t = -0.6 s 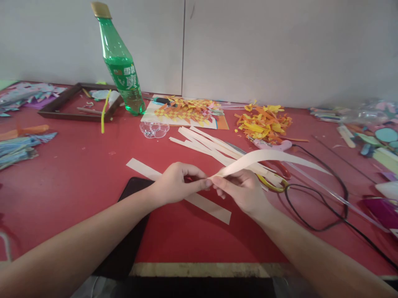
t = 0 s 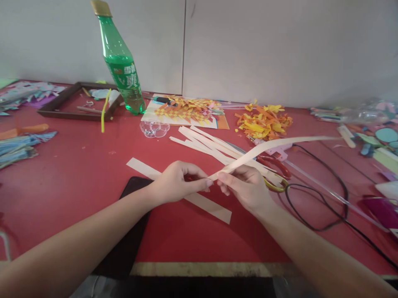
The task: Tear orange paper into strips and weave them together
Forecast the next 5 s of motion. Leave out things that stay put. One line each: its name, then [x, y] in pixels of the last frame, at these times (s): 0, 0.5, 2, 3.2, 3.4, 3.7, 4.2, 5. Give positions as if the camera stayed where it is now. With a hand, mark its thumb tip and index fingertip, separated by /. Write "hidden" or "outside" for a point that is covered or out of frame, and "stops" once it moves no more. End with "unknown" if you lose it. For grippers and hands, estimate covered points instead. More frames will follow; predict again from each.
long pale orange paper strip: [252, 153] [242, 157] [226, 165] [214, 179] [213, 179] [210, 184] [202, 198] [192, 205]
left hand: [213, 184]/[209, 188] [214, 187]/[208, 193] [215, 183]/[208, 191] [214, 186]/[206, 195] [215, 185]/[207, 196] [212, 187]/[205, 196] [212, 187]/[205, 194] [213, 186]/[207, 196]
right hand: [218, 174]/[218, 178] [216, 176]/[215, 182] [217, 171]/[218, 178] [217, 174]/[218, 179] [218, 173]/[219, 179] [222, 169]/[224, 176] [214, 183]/[215, 186] [214, 178]/[216, 184]

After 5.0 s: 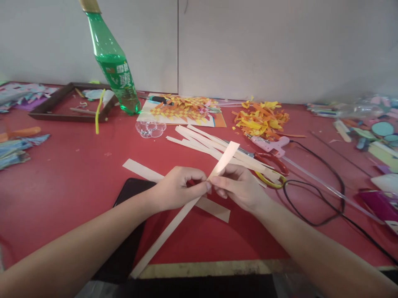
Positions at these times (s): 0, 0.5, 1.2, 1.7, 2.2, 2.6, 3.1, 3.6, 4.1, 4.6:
long pale orange paper strip: [190, 205] [186, 212] [182, 214] [179, 223] [176, 226] [174, 224] stops
right hand: [211, 178]/[214, 183] [214, 173]/[218, 179] [215, 171]/[219, 179] [212, 176]/[215, 182] [213, 174]/[218, 183] [216, 170]/[221, 177] [213, 175]/[218, 183] [220, 169]/[222, 175] [216, 167]/[217, 177] [216, 167]/[215, 176]

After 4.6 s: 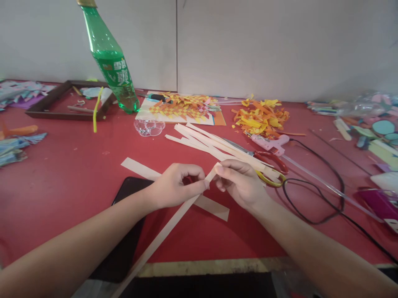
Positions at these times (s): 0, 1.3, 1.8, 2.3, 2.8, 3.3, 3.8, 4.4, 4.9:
long pale orange paper strip: [170, 224] [194, 219] [241, 217] [240, 225] [241, 225] [239, 226] [228, 212] [223, 205] [204, 178]
left hand: [207, 183]/[200, 192] [212, 181]/[208, 187] [210, 169]/[205, 170] [213, 182]/[203, 188] [209, 185]/[205, 191] [206, 175]/[202, 179] [188, 154]/[187, 162] [210, 179]/[202, 182] [189, 146]/[186, 158]
right hand: [214, 166]/[214, 174] [210, 170]/[209, 175] [215, 170]/[220, 181] [210, 176]/[212, 180] [209, 181]/[212, 183] stops

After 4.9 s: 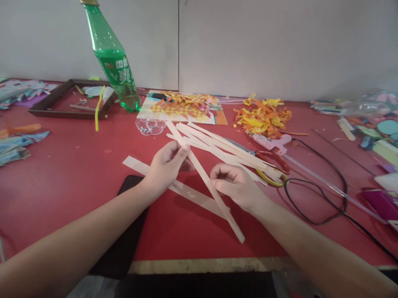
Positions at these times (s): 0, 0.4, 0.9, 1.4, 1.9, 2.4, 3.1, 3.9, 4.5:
long pale orange paper strip: [205, 177] [200, 170] [174, 144] [206, 176] [234, 185] [231, 190] [229, 207] [237, 216] [227, 226]
left hand: [191, 144]/[187, 157] [213, 181]/[206, 184] [187, 143]/[183, 153] [202, 163]/[195, 168] [202, 159]/[193, 147] [187, 149]/[184, 135] [195, 154]/[192, 150] [205, 167]/[201, 173] [211, 180]/[206, 186]
right hand: [212, 182]/[215, 184] [212, 182]/[215, 183] [216, 176]/[219, 178] [228, 157]/[223, 164] [223, 170]/[229, 182] [220, 175]/[226, 187] [216, 177]/[211, 190] [210, 174]/[212, 179] [209, 179]/[215, 184]

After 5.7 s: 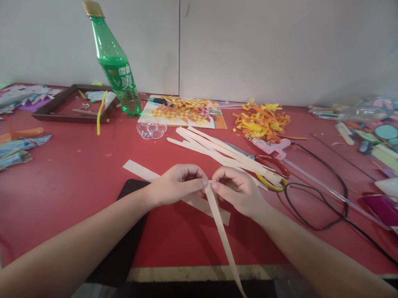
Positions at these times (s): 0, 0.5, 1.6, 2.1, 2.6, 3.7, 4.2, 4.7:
long pale orange paper strip: [223, 235] [224, 232] [220, 229] [217, 225] [211, 222] [208, 216] [209, 214] [210, 210]

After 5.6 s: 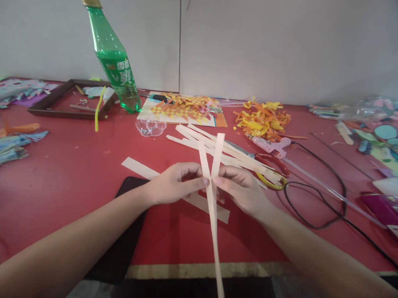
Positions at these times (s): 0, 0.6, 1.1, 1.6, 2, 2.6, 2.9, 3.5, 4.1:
long pale orange paper strip: [212, 204] [212, 200] [212, 201] [214, 195] [211, 199] [212, 196] [211, 194] [211, 191] [212, 189]
left hand: [211, 180]/[206, 187] [210, 175]/[205, 182] [213, 181]/[215, 190] [211, 177]/[211, 187] [214, 181]/[213, 189] [214, 183]/[213, 192] [213, 180]/[211, 189] [213, 183]/[213, 190] [215, 182]/[218, 191]

